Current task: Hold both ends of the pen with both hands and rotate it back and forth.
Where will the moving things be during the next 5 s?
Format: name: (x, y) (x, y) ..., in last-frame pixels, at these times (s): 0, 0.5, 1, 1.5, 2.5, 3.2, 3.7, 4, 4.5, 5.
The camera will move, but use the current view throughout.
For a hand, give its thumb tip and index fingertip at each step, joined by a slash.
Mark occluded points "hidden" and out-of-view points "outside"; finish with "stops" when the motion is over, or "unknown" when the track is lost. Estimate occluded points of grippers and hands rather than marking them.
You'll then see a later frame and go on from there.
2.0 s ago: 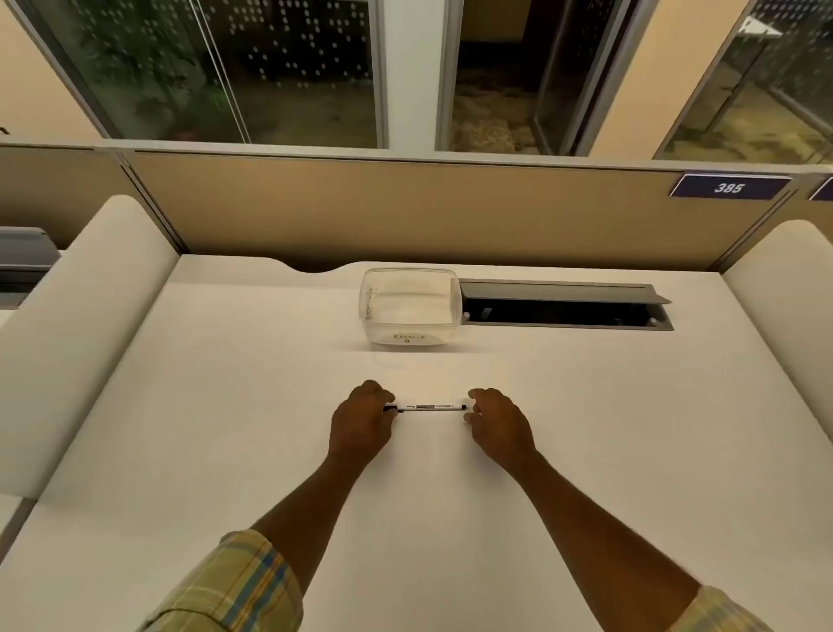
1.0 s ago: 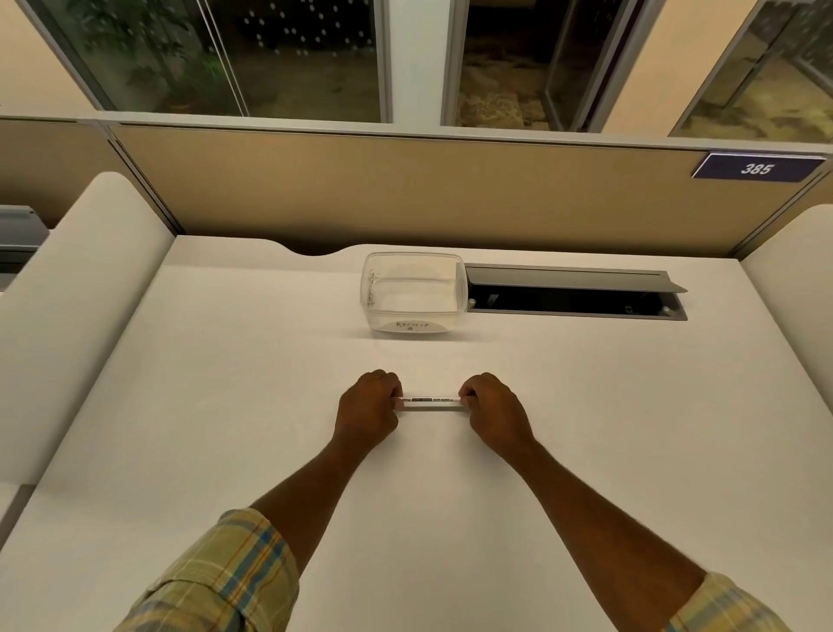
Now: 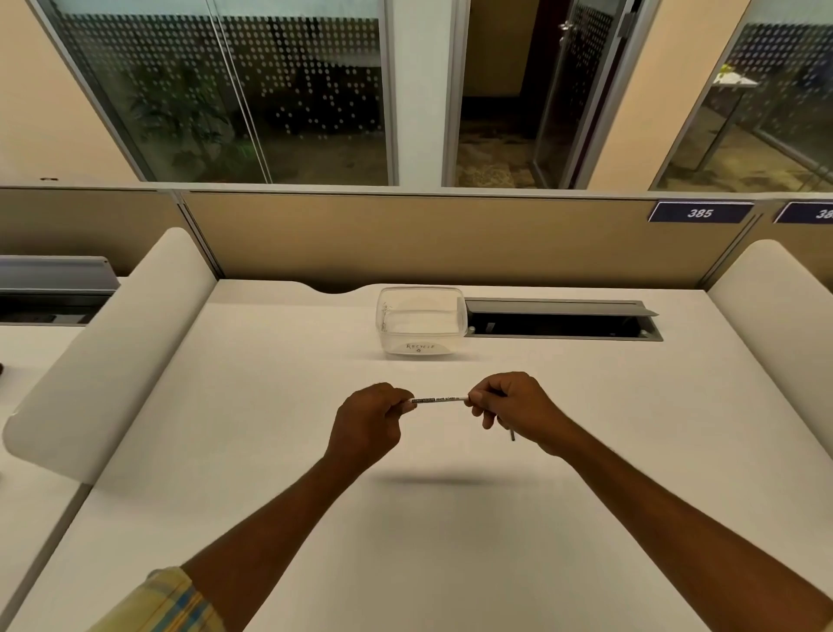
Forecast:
left hand: (403, 401)/(407, 402) (394, 401)/(405, 398) (394, 403)/(408, 415) (388, 393)/(400, 389) (389, 400)/(401, 408) (390, 388)/(402, 393) (411, 391)/(422, 413) (406, 386)/(419, 394) (405, 387)/(417, 401) (395, 390)/(409, 403)
right hand: (479, 396)/(472, 408) (478, 399)/(470, 424) (497, 399)/(485, 410) (476, 395)/(467, 423) (479, 406)/(476, 432) (475, 386)/(470, 413) (511, 389)/(497, 396) (494, 389)/(486, 412) (504, 393)/(490, 397) (493, 390)/(485, 412)

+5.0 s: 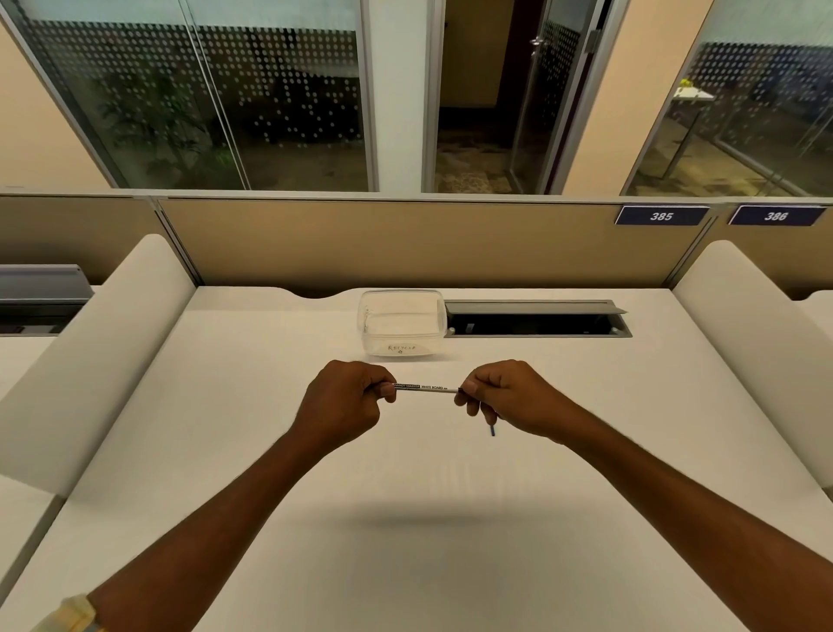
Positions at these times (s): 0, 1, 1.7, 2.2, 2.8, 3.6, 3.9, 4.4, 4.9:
white pen tube: (420, 388) (414, 393) (413, 391) (414, 389) (413, 395) (415, 402) (415, 403) (416, 406) (417, 415)
left hand: (376, 386)/(389, 398) (374, 391)/(384, 403) (374, 388)/(382, 402) (374, 389)/(382, 406) (372, 395)/(381, 416) (372, 401)/(382, 416) (373, 403)/(383, 421) (372, 405)/(382, 421) (371, 411)/(384, 421)
right hand: (469, 383)/(463, 405) (455, 404)/(457, 401) (449, 386)/(452, 399) (454, 376)/(458, 407) (460, 393)/(451, 397) (458, 394)/(455, 421) (469, 398)/(456, 416) (459, 412)/(454, 411) (458, 416)/(459, 444)

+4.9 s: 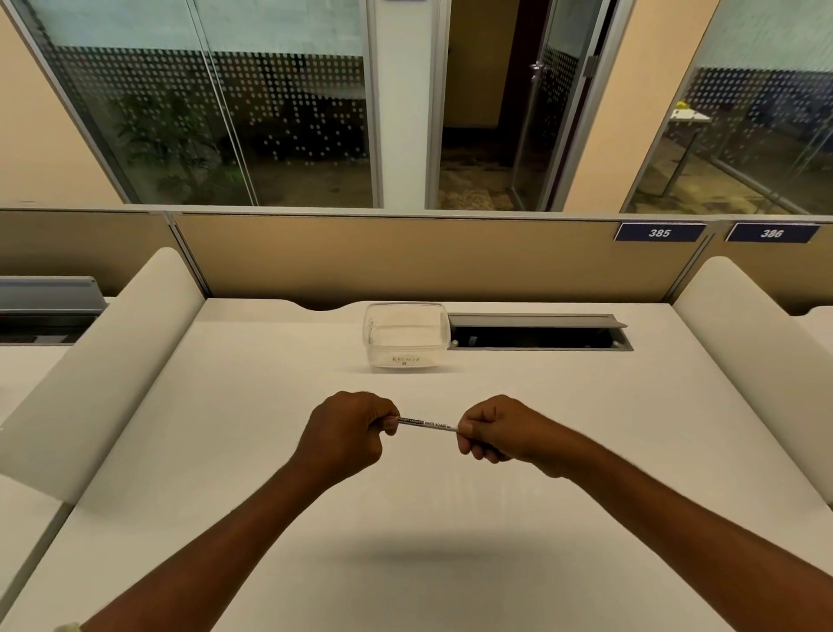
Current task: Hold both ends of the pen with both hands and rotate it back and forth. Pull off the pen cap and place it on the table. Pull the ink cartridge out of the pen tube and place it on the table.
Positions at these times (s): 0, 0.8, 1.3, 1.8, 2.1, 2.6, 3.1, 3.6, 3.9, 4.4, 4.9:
white pen tube: (422, 424) (404, 411) (406, 409) (408, 417) (407, 422) (406, 425) (394, 426) (391, 431) (393, 425) (389, 423) (390, 435)
black pen cap: hidden (467, 407) (469, 389) (465, 391) (462, 399) stops
left hand: (377, 419)/(390, 428) (369, 415)/(376, 431) (379, 417)/(389, 425) (386, 425)/(392, 429) (384, 429)/(392, 432) (382, 433)/(392, 437) (367, 436)/(381, 440) (373, 435)/(377, 430) (363, 419)/(366, 421) (380, 413)/(383, 413) (387, 421)/(390, 422)
right hand: (461, 425)/(463, 452) (479, 413)/(471, 404) (478, 394)/(475, 389) (474, 391)/(473, 388) (472, 396)/(468, 394) (471, 398)/(471, 387) (456, 399)/(455, 391) (415, 428)/(411, 422) (415, 431)/(412, 423) (436, 439)/(433, 431) (444, 444)/(440, 445)

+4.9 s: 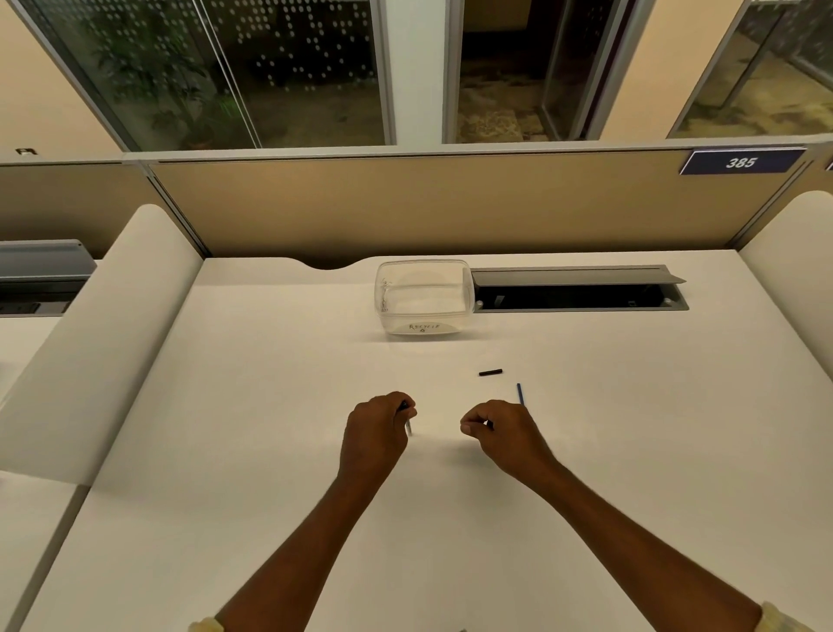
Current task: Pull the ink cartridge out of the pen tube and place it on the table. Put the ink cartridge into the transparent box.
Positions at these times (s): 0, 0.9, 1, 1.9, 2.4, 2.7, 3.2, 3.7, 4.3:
white pen tube: (407, 422) (394, 423) (387, 422) (315, 439) (310, 435) (318, 427) (314, 411) (336, 400) (345, 394)
blue ink cartridge: hidden (411, 437) (408, 439) (389, 439) (386, 438) (384, 441) (387, 407) (401, 302) (415, 296)
left hand: (404, 406)/(408, 408) (377, 406)/(382, 406) (368, 408)/(373, 406) (289, 440)/(289, 433) (280, 455)/(277, 453) (296, 456)/(285, 461) (292, 446)/(307, 442) (319, 432)/(326, 427) (325, 429)/(334, 418)
right hand: (469, 429)/(464, 431) (469, 441)/(464, 440) (468, 443)/(463, 442) (404, 462)/(410, 439) (399, 438)/(403, 433) (400, 438)/(402, 435) (402, 410)/(408, 412) (415, 308)/(419, 313) (430, 295)/(430, 294)

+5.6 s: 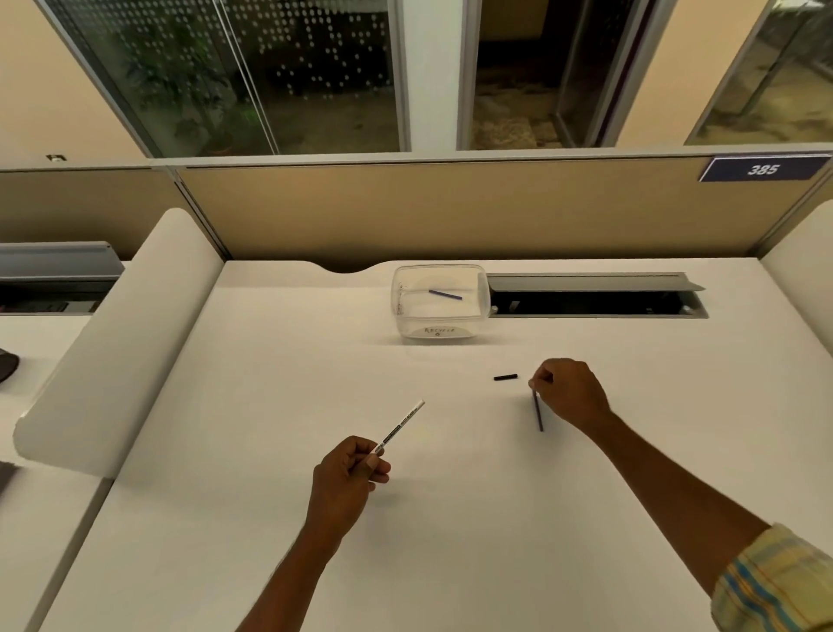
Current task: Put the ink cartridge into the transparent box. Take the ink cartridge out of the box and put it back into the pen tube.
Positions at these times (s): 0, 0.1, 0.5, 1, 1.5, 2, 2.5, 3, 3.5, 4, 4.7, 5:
white pen tube: (397, 429) (400, 431) (414, 446) (413, 448) (414, 445) (418, 439) (419, 438) (422, 444) (431, 454) (431, 449) (426, 434) (423, 426)
blue ink cartridge: (538, 410) (538, 411) (536, 402) (530, 403) (517, 398) (485, 409) (470, 412) (474, 420) (472, 431) (463, 419) hidden hidden
left hand: (369, 463)/(381, 458) (372, 466)/(384, 461) (385, 478)/(396, 474) (383, 484)/(393, 480) (386, 476)/(394, 474) (387, 470)/(396, 467) (388, 470)/(396, 469) (383, 473)/(395, 472) (394, 478)/(408, 475) (398, 478)/(409, 477) (394, 461)/(406, 458) (389, 452)/(400, 448)
right hand: (538, 385)/(541, 390) (543, 395)/(547, 403) (538, 413)/(549, 417) (550, 415)/(550, 415) (532, 410)/(532, 414) (503, 423)/(502, 417) (489, 423)/(486, 417) (494, 426)/(491, 421) (486, 430)/(483, 425) (492, 442)/(487, 422) (528, 400)/(527, 392) (523, 381)/(521, 372)

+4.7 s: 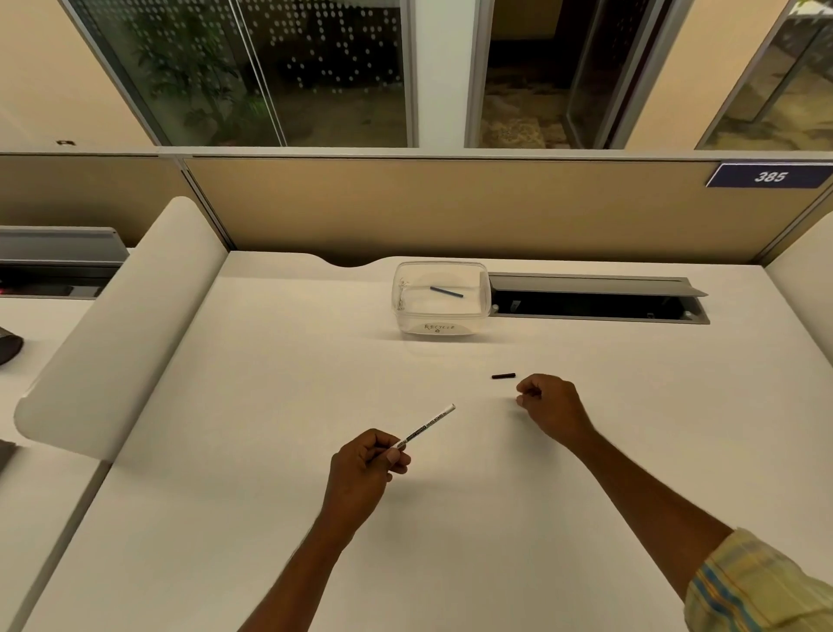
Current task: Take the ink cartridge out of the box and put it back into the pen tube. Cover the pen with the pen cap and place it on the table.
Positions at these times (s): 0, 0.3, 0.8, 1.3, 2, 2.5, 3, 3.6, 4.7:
white pen tube: (422, 429) (419, 421) (414, 421) (417, 422) (431, 439) (434, 457) (435, 455) (437, 447) (441, 446)
black pen cap: (504, 377) (503, 375) (501, 374) (487, 391) (479, 421) (484, 445) (486, 449) (487, 446) hidden
left hand: (389, 454)/(401, 452) (384, 446)/(395, 441) (381, 445)/(390, 441) (379, 448)/(390, 444) (388, 465)/(400, 461) (394, 474)/(404, 474) (381, 472)/(401, 468) (377, 463)/(401, 460) (373, 459)/(400, 460)
right hand: (525, 399)/(524, 391) (520, 380)/(519, 371) (517, 378)/(515, 377) (503, 392)/(500, 385) (498, 422)/(495, 416) (491, 445)/(489, 439) (493, 454)/(487, 447) (498, 444)/(490, 451) (500, 445)/(498, 463)

